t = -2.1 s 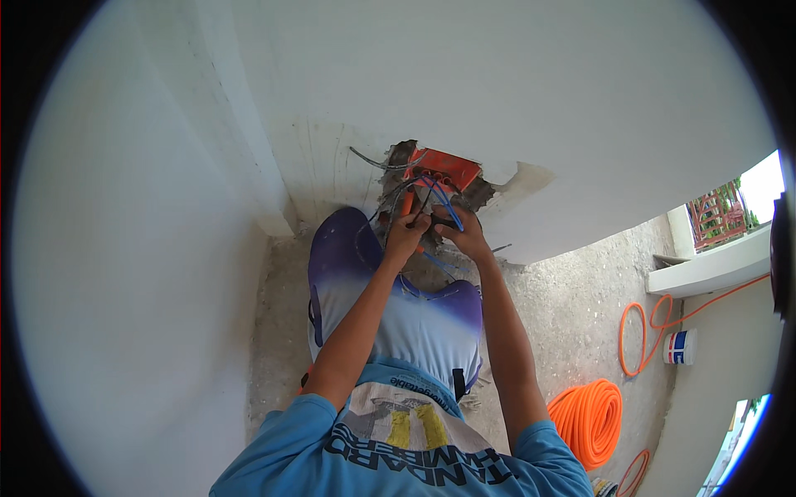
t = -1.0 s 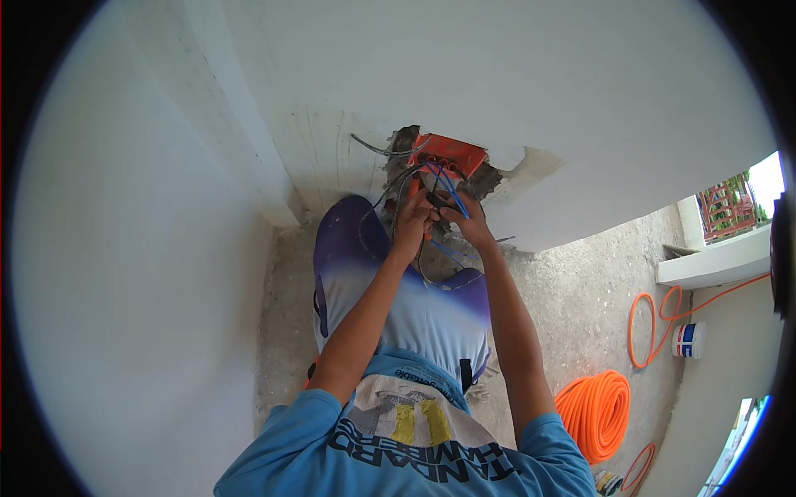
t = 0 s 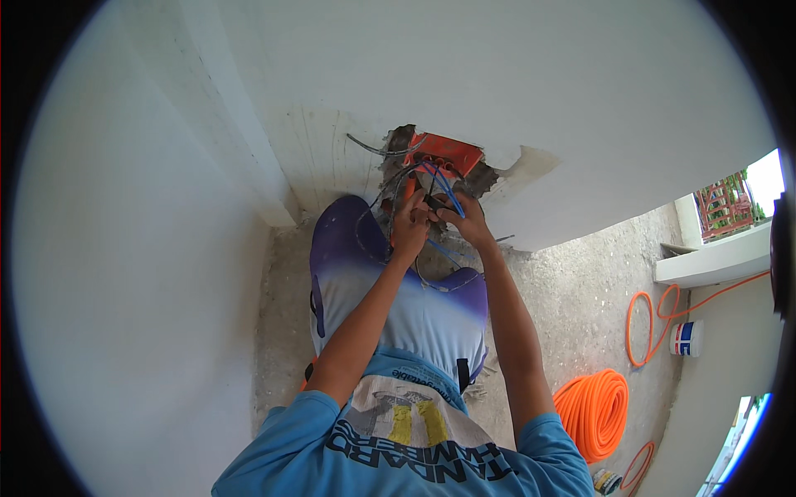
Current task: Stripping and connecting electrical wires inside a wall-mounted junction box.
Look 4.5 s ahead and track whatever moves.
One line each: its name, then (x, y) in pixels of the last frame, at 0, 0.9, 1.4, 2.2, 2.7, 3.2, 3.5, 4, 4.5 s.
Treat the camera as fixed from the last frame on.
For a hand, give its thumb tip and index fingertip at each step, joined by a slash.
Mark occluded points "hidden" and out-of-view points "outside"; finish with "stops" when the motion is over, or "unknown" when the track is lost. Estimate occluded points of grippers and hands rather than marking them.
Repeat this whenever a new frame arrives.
roll of black electrical tape: (437, 204) (419, 197) (440, 208) (437, 212) (412, 196) (437, 202) (444, 209) hidden hidden
left hand: (426, 203)/(424, 190) (438, 207)/(442, 208) (425, 203)/(432, 213) (424, 207)/(426, 207) (431, 203)/(435, 205) (421, 196)/(424, 202) (430, 202)/(430, 210) (433, 199)/(437, 205) (421, 206)/(431, 198)
right hand: (441, 214)/(448, 213) (448, 207)/(451, 197) (436, 217)/(438, 201) (426, 226)/(434, 216) (443, 195)/(441, 194) (428, 208)/(432, 196) (432, 217)/(434, 207) (432, 257)/(431, 259) (404, 227)/(400, 222)

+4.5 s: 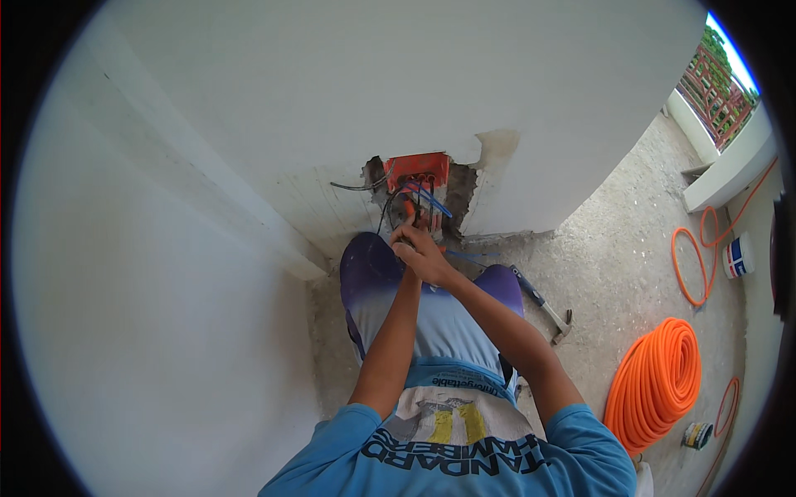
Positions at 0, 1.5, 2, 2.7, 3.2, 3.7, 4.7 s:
roll of black electrical tape: hidden (434, 214) (439, 223) (432, 204) hidden hidden (410, 198)
bunch of black electrical wires: (417, 211) (412, 210) (415, 208) (420, 203) (426, 202) stops
left hand: (415, 222)/(422, 212) (423, 219)/(424, 212) (427, 224)/(422, 220) (418, 200)/(418, 198) (424, 205)/(426, 197) (425, 205)/(423, 191) (424, 193)/(438, 200)
right hand: (397, 245)/(395, 242) (435, 221)/(434, 214) (439, 224)/(439, 217) (442, 200)/(442, 196) (438, 197)/(436, 193) (436, 198)/(437, 198) (445, 213)/(442, 199)

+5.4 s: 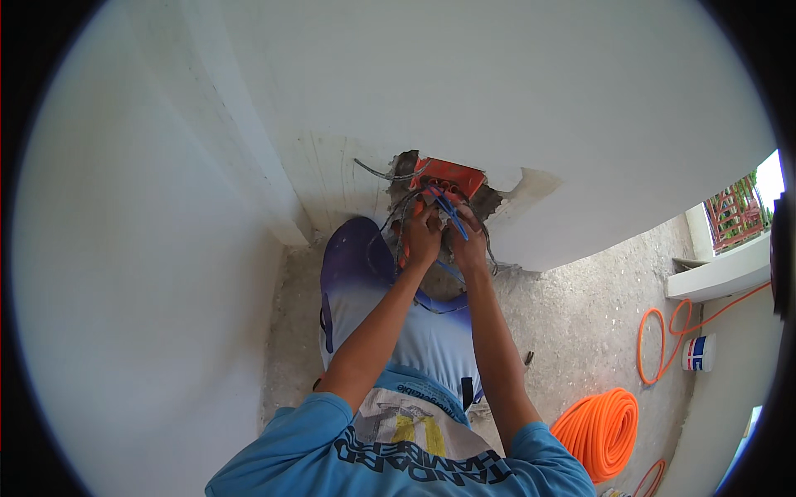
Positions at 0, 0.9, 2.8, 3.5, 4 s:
bunch of black electrical wires: (444, 217) (447, 209) (412, 206) (422, 227) (415, 260)
left hand: (439, 208)/(444, 216) (434, 205)/(435, 221) (431, 198)/(426, 199) (417, 234)/(426, 231) (422, 305)/(421, 303)
right hand: (455, 215)/(455, 205) (452, 210)/(453, 207) (476, 402)/(486, 404) (506, 316)/(506, 312) (432, 282)/(440, 272)

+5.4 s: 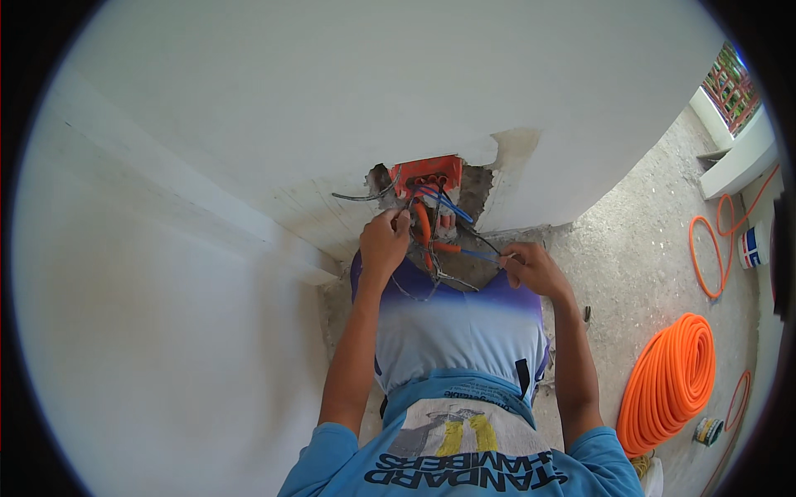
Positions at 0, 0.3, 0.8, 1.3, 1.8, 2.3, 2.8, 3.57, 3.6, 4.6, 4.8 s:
bunch of black electrical wires: (470, 231) (462, 240) (482, 228) (482, 238) (491, 262) (470, 247) (481, 196) (452, 196) (453, 196) (432, 199) (431, 170)
left hand: (411, 221)/(403, 216) (457, 232)/(468, 233) (451, 198)/(460, 196) (449, 199)/(458, 187) (484, 247)/(482, 230) (481, 250)/(480, 240) (440, 197)/(444, 202) (435, 186)/(455, 191) (433, 184)/(452, 187) (413, 195)/(418, 176) (405, 184)/(408, 168)
right hand: (506, 261)/(507, 267) (481, 266)/(482, 268) (508, 250)/(508, 265) (516, 279)/(514, 271) (516, 297)/(503, 295) (501, 286)/(498, 275) (507, 199)/(513, 200) (472, 196)/(477, 201) (470, 199)/(475, 205) (456, 202)/(454, 205) (456, 162)/(457, 162)

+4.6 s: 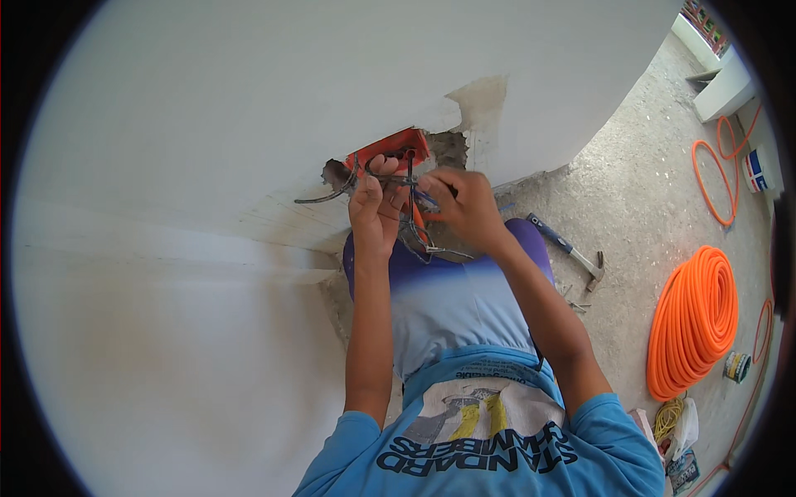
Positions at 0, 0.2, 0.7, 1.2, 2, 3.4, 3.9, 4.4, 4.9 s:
bunch of black electrical wires: (400, 180) (394, 147) (399, 150) (408, 157) (386, 152) (440, 231) (419, 247) (420, 244) (415, 241)
left hand: (378, 181)/(382, 157) (368, 170)/(369, 151) (374, 147)/(367, 140) (384, 151)/(382, 153) (390, 195)/(390, 185) (454, 259)/(468, 242) (429, 276)/(441, 265) (425, 272)/(440, 284) (432, 278)/(446, 290)
right hand: (426, 179)/(426, 181) (419, 133)/(420, 131) (416, 153)/(414, 150) (432, 167)/(431, 153) (401, 139)/(405, 157) (466, 253)/(462, 252) (435, 262)/(441, 274) (417, 181)/(412, 201) (454, 275)/(438, 223)

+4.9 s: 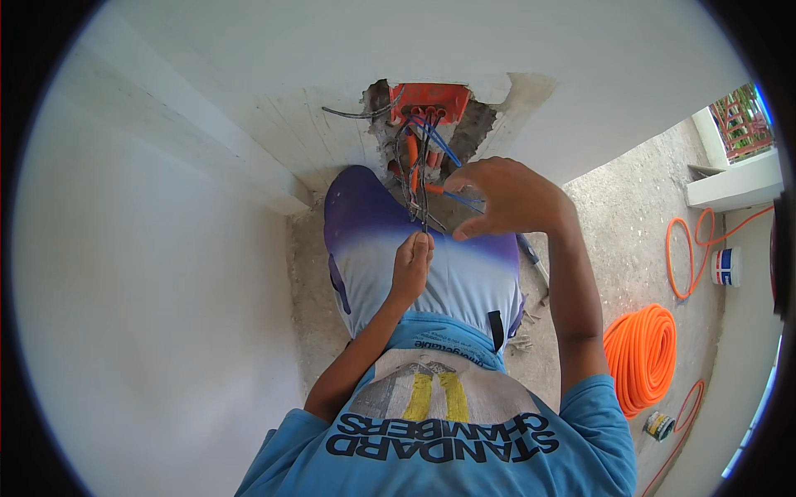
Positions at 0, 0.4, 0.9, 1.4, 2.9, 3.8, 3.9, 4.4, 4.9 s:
yellow-handled pliers: hidden hidden hidden (508, 369) (459, 249) (456, 250) (456, 250) (441, 251) (462, 244)
bunch of black electrical wires: (419, 193) (416, 200) (420, 205) (420, 186) (406, 186) (408, 188) (408, 187) (410, 189) (403, 188)
left hand: (423, 232)/(432, 250) (425, 233)/(434, 251) (424, 232)/(432, 248) (396, 220)/(397, 235) (400, 230)/(412, 250) (400, 233)/(419, 248) (401, 233)/(419, 247) (406, 234)/(421, 250) (393, 227)/(408, 248)
right hand: (459, 228)/(457, 178) (435, 222)/(399, 136) (428, 210)/(401, 128) (559, 289)/(565, 293) (487, 273)/(461, 257) (467, 274)/(459, 257) (464, 273)/(459, 258) (444, 262)/(447, 250) (468, 268)/(458, 256)

